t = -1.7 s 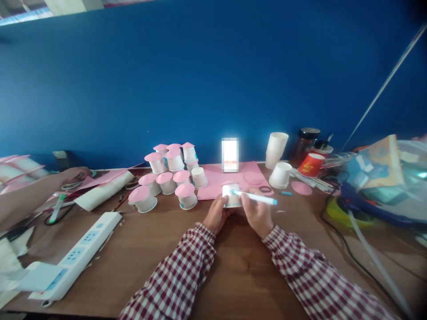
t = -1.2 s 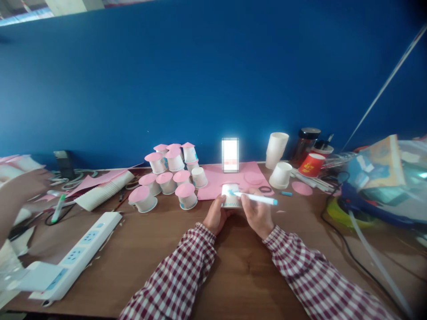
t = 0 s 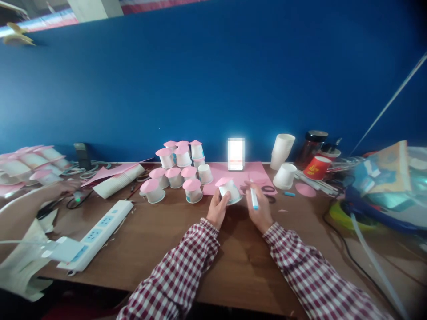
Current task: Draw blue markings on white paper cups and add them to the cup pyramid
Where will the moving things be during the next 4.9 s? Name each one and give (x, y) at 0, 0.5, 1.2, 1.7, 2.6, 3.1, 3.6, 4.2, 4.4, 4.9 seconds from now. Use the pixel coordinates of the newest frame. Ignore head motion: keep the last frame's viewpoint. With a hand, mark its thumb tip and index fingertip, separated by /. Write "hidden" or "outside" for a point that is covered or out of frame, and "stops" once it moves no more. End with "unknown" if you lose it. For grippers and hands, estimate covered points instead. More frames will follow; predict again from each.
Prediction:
white paper cup with pink roof: (228, 190) (166, 202) (170, 191) stops
white paper cup with pink roof: (152, 190) (152, 190) (152, 190) (152, 190) (150, 191) (152, 189) (153, 188) (161, 183) (214, 185) (230, 181)
left hand: (229, 192)/(230, 187) (174, 205)/(164, 200) (176, 209)/(167, 203) (177, 209)/(174, 201) (159, 197)/(145, 191) (158, 197)/(144, 189) (162, 194)/(149, 189) (173, 191)/(161, 186) (218, 194)/(207, 183) (235, 187)/(225, 182)

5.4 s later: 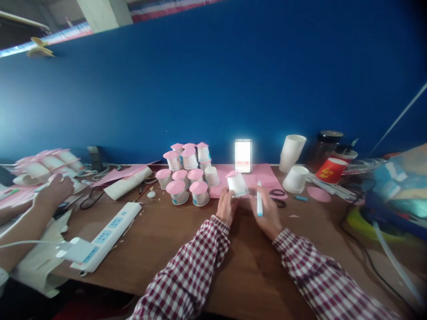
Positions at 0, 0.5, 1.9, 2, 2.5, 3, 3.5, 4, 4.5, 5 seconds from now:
white marker with blue end: (260, 203) (257, 204) (261, 206) (261, 206) (260, 205) (258, 205) (258, 205) (258, 205) (265, 202) (268, 199)
left hand: (233, 189)/(235, 187) (237, 190)/(235, 186) (242, 194)/(242, 189) (242, 194)/(242, 188) (243, 194)/(242, 188) (242, 192)/(240, 186) (242, 193)/(241, 187) stops

